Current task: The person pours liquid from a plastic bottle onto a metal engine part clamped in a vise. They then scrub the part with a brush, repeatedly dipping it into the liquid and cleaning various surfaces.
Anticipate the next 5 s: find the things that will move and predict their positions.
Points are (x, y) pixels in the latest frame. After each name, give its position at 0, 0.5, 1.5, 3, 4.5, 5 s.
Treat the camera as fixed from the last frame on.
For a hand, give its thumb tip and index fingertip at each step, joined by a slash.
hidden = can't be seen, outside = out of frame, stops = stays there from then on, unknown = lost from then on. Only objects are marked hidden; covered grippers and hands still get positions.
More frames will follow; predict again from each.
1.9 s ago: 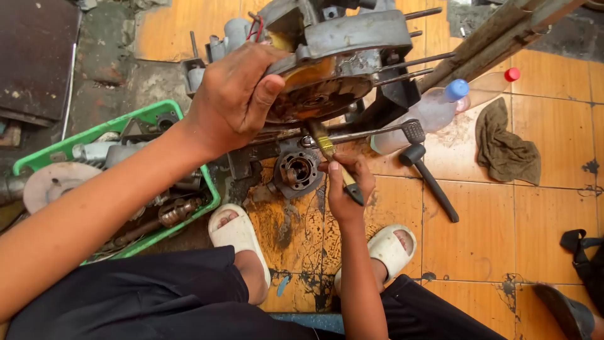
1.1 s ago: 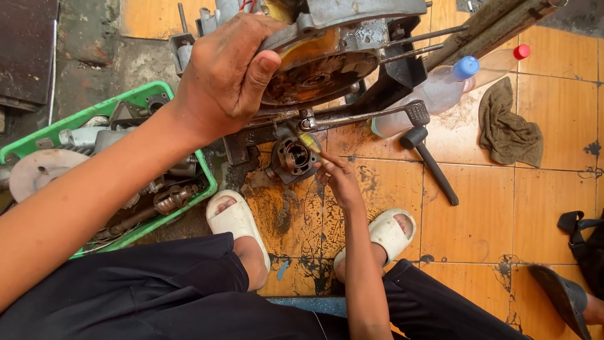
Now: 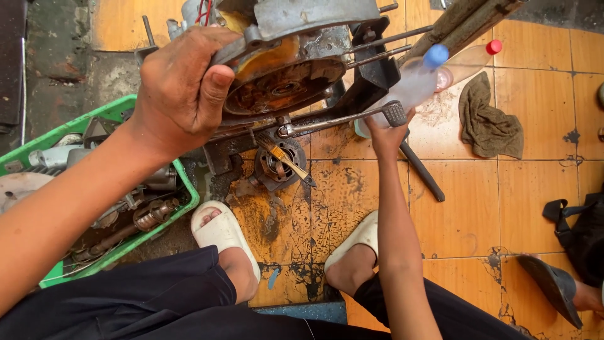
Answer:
plastic bottle with blue cap: (403, 94) (480, 101) (297, 199) (326, 205) (310, 259) (295, 248)
left hand: (224, 77)/(233, 38) (218, 71)/(233, 45) (221, 79)/(240, 46) (225, 81)/(243, 47) (216, 77)/(238, 43) (209, 79)/(238, 48)
right hand: (366, 114)/(415, 106) (431, 142)/(458, 109) (340, 213)/(327, 197) (351, 215)/(350, 182) (347, 244)/(349, 236) (342, 244)/(350, 241)

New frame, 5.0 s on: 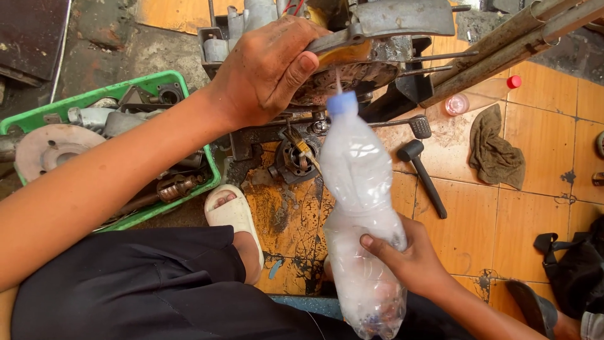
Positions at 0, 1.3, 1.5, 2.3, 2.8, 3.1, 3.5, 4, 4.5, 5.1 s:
plastic bottle with blue cap: (361, 219) (362, 246) (357, 239) (355, 217) (333, 217) (318, 219) (320, 220) (285, 219) (289, 222) (414, 179)
left hand: (312, 63)/(328, 42) (312, 60)/(327, 41) (311, 61)/(326, 43) (311, 63)/(325, 45) (309, 64)/(327, 44) (310, 64)/(329, 41) (309, 61)/(328, 38) (313, 54)/(335, 23) (312, 52)/(339, 18) (327, 69)/(338, 42)
right hand: (365, 238)/(370, 237) (356, 246)/(359, 243) (353, 245)/(357, 244) (354, 227)/(356, 221) (335, 227)/(335, 224) (320, 228)/(322, 229) (317, 226)/(315, 222) (286, 221)/(288, 217) (298, 228)/(302, 221) (408, 188)/(418, 181)

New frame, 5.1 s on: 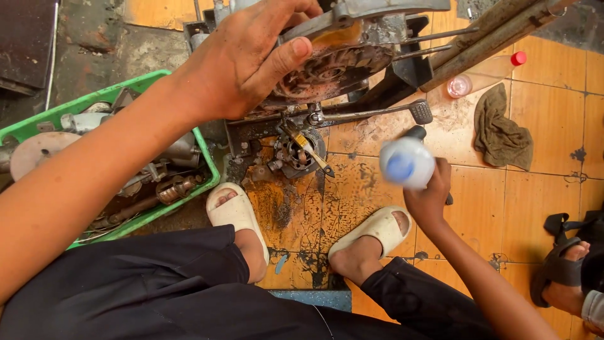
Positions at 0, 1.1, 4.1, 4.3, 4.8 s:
wooden paintbrush with black tip: hidden (308, 142) (319, 128) (369, 123) (323, 118)
plastic bottle with blue cap: (408, 164) (386, 154) stops
right hand: (409, 174)/(419, 166) (318, 149)/(322, 153) (313, 125)/(311, 135) (354, 123)/(352, 131) (313, 119)/(312, 128)

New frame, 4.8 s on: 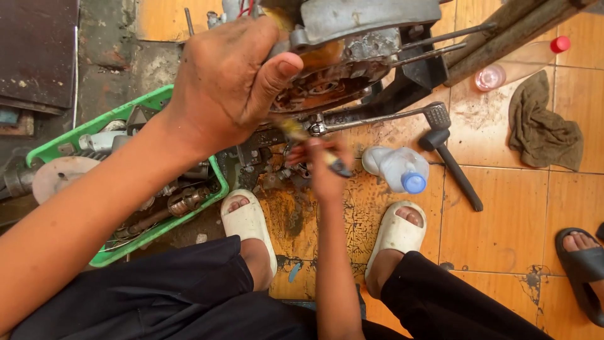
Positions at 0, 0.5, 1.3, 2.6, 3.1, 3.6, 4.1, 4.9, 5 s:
wooden paintbrush with black tip: (313, 145) (290, 153) (352, 147) (347, 151) (323, 144) (325, 156) (292, 156) (309, 147) (334, 152)
right hand: (311, 139)/(312, 147) (292, 144)/(293, 156) (351, 145)/(353, 156) (347, 144)/(345, 156) (324, 138)/(321, 150) (330, 149)/(331, 163) (295, 162)/(301, 174) (309, 142)/(311, 153) (326, 139)/(330, 151)

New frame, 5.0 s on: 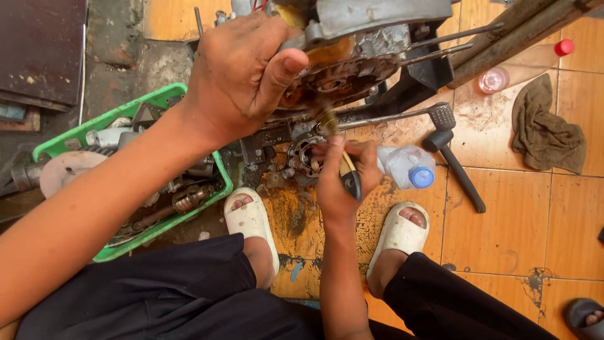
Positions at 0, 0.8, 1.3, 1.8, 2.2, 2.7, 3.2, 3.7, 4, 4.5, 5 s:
wooden paintbrush with black tip: (339, 151) (310, 148) (367, 143) (323, 145) (307, 157) (366, 149) (346, 152) (341, 148) (357, 147) (385, 139) (372, 149)
right hand: (331, 139)/(334, 150) (308, 140)/(310, 149) (359, 140)/(361, 147) (322, 142)/(325, 150) (310, 152)/(309, 164) (372, 151)/(372, 164) (354, 148)/(356, 161) (342, 141)/(345, 155) (354, 140)/(353, 155) (391, 133)/(394, 152) (377, 142)/(377, 154)

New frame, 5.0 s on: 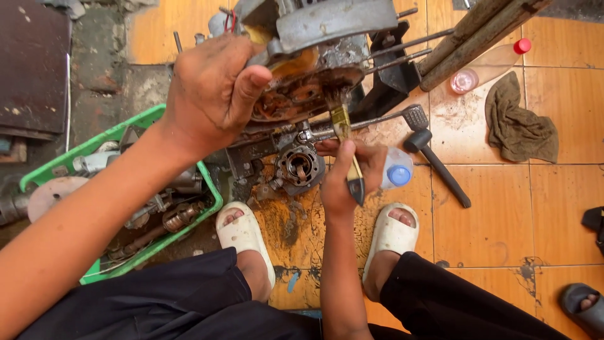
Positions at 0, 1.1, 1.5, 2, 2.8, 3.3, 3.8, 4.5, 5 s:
wooden paintbrush with black tip: (346, 144) (327, 143) (348, 136) (336, 137) (343, 139) (310, 151) (286, 148) (275, 151) (325, 162)
left hand: (260, 70)/(245, 80) (258, 70)/(250, 71) (259, 70)/(257, 67) (257, 71)/(250, 73) (257, 71)/(250, 74) (258, 75)/(250, 77) (256, 77)/(247, 79) (257, 76)/(244, 79) (258, 73)/(242, 83)
right hand: (350, 137)/(352, 149) (330, 130)/(327, 136) (339, 132)/(337, 137) (335, 127)/(334, 137) (338, 132)/(335, 136) (310, 140)/(310, 152) (282, 138)/(288, 144) (262, 145)/(269, 148) (315, 157)/(314, 152)

